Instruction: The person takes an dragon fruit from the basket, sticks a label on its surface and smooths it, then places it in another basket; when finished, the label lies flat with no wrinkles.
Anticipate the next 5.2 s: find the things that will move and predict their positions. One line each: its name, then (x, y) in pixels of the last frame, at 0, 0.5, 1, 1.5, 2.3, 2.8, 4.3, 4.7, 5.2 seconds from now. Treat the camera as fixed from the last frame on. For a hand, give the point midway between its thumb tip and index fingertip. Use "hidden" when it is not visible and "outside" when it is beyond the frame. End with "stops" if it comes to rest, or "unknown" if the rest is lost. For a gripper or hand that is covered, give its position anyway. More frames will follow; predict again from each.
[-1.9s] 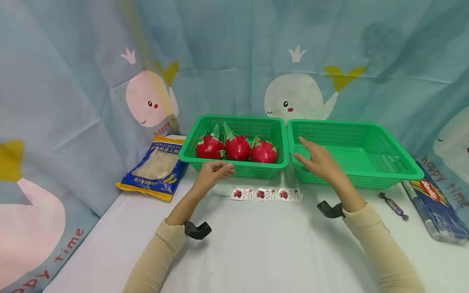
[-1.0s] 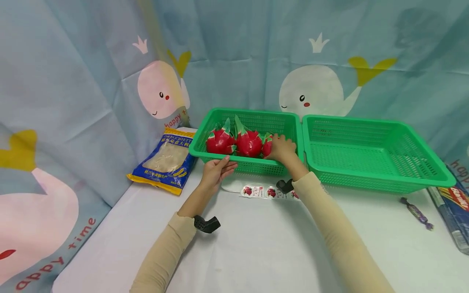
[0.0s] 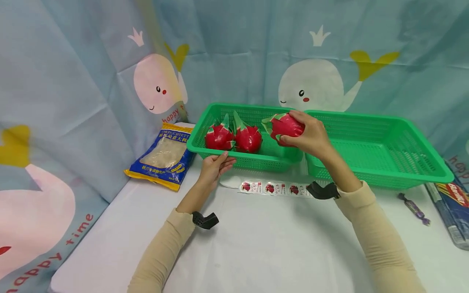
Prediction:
red dragon fruit: (287, 129) (286, 195) (279, 214) (279, 220) stops
dragon fruit sticker label: (251, 187) (251, 187) (251, 187) (251, 187) (255, 184) (260, 188) (286, 184) (290, 184) (290, 187)
dragon fruit sticker label: (276, 189) (276, 189) (276, 189) (276, 189) (278, 186) (285, 192) (294, 192) (285, 196) hidden
dragon fruit sticker label: (298, 190) (298, 190) (298, 190) (298, 190) (297, 188) (307, 196) hidden (312, 203) (313, 198)
left hand: (224, 153) (224, 153) (223, 152) (225, 154) (246, 176) (249, 182) (256, 178) (252, 176) (278, 178)
right hand: (282, 125) (284, 194) (277, 219) (282, 206) (290, 186) (298, 189) (278, 180) (283, 179) (283, 180)

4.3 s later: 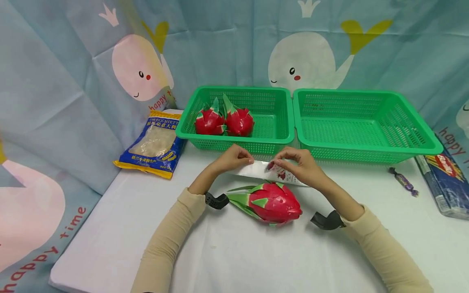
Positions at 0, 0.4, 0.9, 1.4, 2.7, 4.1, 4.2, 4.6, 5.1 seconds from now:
dragon fruit sticker label: (277, 168) (281, 168) (281, 171) (284, 183) (284, 199) (282, 197) (281, 197) (279, 200) (271, 197)
dragon fruit sticker label: (287, 175) (278, 180) hidden hidden (277, 179) stops
left hand: (249, 163) (244, 162) (270, 163) (269, 182) (276, 206) (271, 210) (268, 208) (259, 190) (223, 142)
right hand: (270, 164) (275, 163) (274, 164) (290, 180) (287, 195) (283, 204) (284, 207) (278, 200) (248, 196)

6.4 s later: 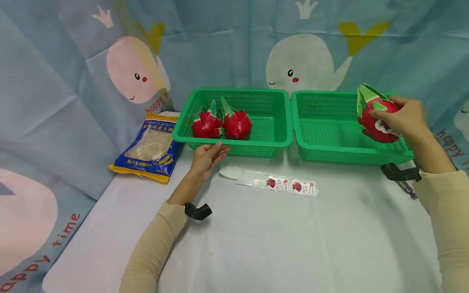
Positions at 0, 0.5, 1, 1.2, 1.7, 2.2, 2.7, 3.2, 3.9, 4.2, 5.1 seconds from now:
red dragon fruit: (237, 125) (237, 125) (237, 125) (237, 125) (237, 125) (233, 123) (239, 125) (253, 120) (272, 172) (263, 207) (265, 210)
left hand: (217, 143) (217, 143) (216, 142) (209, 142) (198, 143) (198, 143) (198, 142) (198, 143) (198, 142) (197, 142) (215, 148)

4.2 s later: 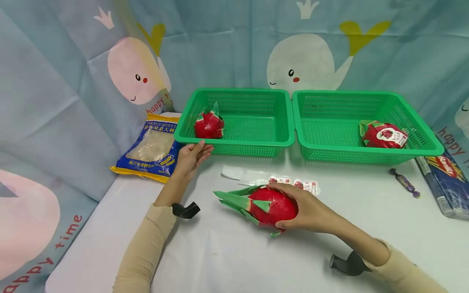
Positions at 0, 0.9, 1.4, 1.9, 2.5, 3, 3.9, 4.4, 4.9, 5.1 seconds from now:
white label backing strip: (268, 179) (268, 179) (265, 180) (263, 168) (260, 170) (261, 171) (257, 174) stops
dragon fruit sticker label: (279, 181) (279, 181) (280, 184) (277, 171) (277, 172) (280, 174) (278, 172) (282, 192) (288, 206) (287, 206)
dragon fruit sticker label: (306, 186) (306, 186) (300, 188) (300, 175) hidden hidden hidden (291, 175) stops
left hand: (199, 142) (216, 148) (242, 160) (261, 162) (258, 162) (254, 163) (267, 164) (266, 188) (266, 207) (265, 206)
right hand: (268, 206) (291, 182) (289, 188) (288, 171) (272, 165) (273, 170) (274, 166) (286, 188) (286, 198) (287, 199)

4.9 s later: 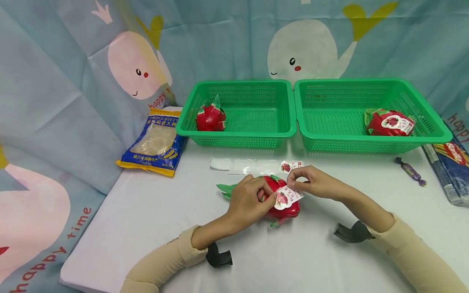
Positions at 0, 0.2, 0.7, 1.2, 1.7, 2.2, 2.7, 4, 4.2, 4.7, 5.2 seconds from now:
red dragon fruit: (277, 200) (277, 200) (277, 199) (275, 196) (276, 196) (275, 198) (269, 198) (287, 175) (326, 128) (354, 118) (351, 123)
dragon fruit sticker label: (287, 197) (286, 197) (284, 197) (284, 196) (283, 195) (284, 196) (282, 198) (306, 182) (344, 135) (364, 125) (360, 127)
left hand: (267, 198) (265, 198) (275, 200) (275, 210) (279, 214) (276, 213) (255, 180) (215, 136) stops
right hand: (287, 189) (288, 190) (291, 194) (288, 204) (285, 206) (289, 211) (283, 195) (280, 157) (326, 109) (357, 102) (355, 109)

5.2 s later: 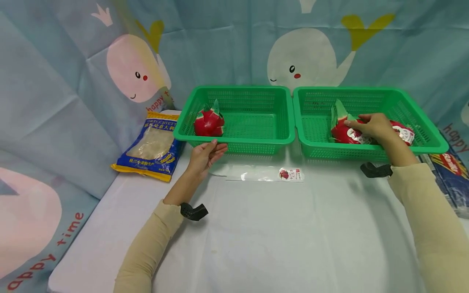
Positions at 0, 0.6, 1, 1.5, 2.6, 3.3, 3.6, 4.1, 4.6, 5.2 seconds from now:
red dragon fruit: (209, 124) (209, 124) (209, 124) (232, 123) hidden (279, 208) stops
white label backing strip: (256, 173) (256, 173) (256, 173) (256, 173) (256, 173) (256, 173) (256, 173) (264, 170) stops
left hand: (214, 141) (194, 119) (198, 114) (225, 124) unknown
right hand: (353, 117) (365, 158) (375, 153) (375, 154) (374, 152) (322, 170) (290, 174) (287, 173) (283, 166) (286, 170)

